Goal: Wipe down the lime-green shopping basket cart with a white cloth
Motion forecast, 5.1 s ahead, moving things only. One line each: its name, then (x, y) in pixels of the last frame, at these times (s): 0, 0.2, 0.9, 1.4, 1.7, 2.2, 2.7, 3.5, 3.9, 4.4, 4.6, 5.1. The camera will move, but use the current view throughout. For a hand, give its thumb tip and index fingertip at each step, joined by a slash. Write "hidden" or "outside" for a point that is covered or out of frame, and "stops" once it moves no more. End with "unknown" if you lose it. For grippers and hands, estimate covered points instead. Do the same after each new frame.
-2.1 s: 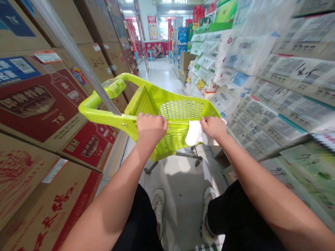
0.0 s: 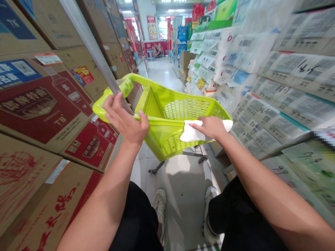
lime-green shopping basket cart: (170, 119) (174, 117) (172, 118) (174, 116) (175, 117) (177, 117) (174, 118) (176, 118) (176, 117) (175, 116) stops
white cloth: (202, 130) (193, 130) (193, 129) (179, 130) (190, 129) (177, 131) (189, 127) (185, 128) (195, 126) (174, 125) (174, 128) (198, 128)
left hand: (142, 113)/(123, 92) (146, 113)/(132, 94) (138, 111)/(139, 101) (154, 127)/(149, 97) (152, 125)/(146, 96) (159, 122)/(151, 96) (166, 117)/(154, 100) (172, 122)/(157, 101) (165, 120)/(154, 100) (165, 115)/(152, 99) (157, 114)/(144, 97) (157, 117)/(145, 97)
right hand: (190, 125)/(199, 123) (180, 123)/(188, 122) (186, 119)/(193, 123) (166, 113)/(172, 115) (182, 114)/(186, 116) (165, 115)/(166, 112) (179, 115)/(181, 113) (174, 115)/(175, 112) (190, 114)/(192, 119) (159, 117)/(156, 115) (166, 118)/(165, 109) (182, 124)/(191, 120)

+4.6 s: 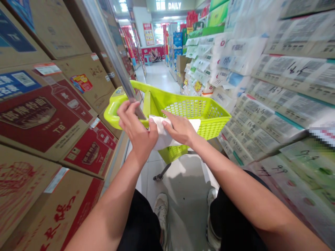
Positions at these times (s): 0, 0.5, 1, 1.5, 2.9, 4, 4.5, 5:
white cloth: (172, 132) (196, 130) (179, 131) (194, 131) (184, 131) (185, 130) (179, 132) (192, 129)
left hand: (154, 119)/(141, 103) (154, 122)/(142, 103) (159, 123)/(148, 104) (159, 119)/(148, 105) (155, 120)/(145, 106) (153, 124)/(142, 102) (155, 121)/(144, 101) (147, 114)/(134, 96)
right hand: (163, 122)/(162, 113) (180, 127)/(188, 123) (172, 123)/(178, 122) (185, 116)/(193, 124) (172, 125)/(178, 123) (171, 123)/(180, 126) (162, 123)/(171, 125) (180, 122)/(188, 125)

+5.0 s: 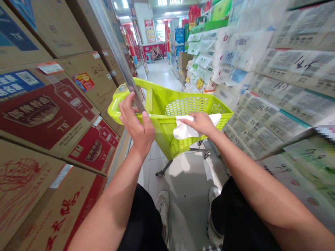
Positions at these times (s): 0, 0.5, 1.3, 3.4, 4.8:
lime-green shopping basket cart: (173, 117) (172, 118) (167, 117) (161, 119) (173, 117)
white cloth: (193, 127) (209, 125) (200, 127) (210, 124) (212, 109)
left hand: (146, 112)/(134, 94) (148, 113)/(136, 94) (139, 112)/(123, 90) (181, 120)/(174, 99) (151, 105)/(149, 113)
right hand: (180, 120)/(189, 123) (199, 119)/(207, 119) (189, 122)/(195, 122) (228, 85)/(196, 89) (202, 116)/(205, 117)

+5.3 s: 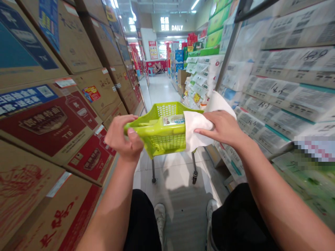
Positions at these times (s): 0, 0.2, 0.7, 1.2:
lime-green shopping basket cart: (170, 130) (169, 130) (171, 132) (177, 131)
white cloth: (207, 124) (204, 126) (209, 131) (201, 131)
left hand: (134, 127)/(139, 120) (126, 126)/(135, 126) (143, 129)/(149, 135) (151, 129)/(155, 131)
right hand: (195, 129)/(199, 123) (194, 123)/(195, 122) (185, 117)/(190, 121) (169, 126)/(177, 127)

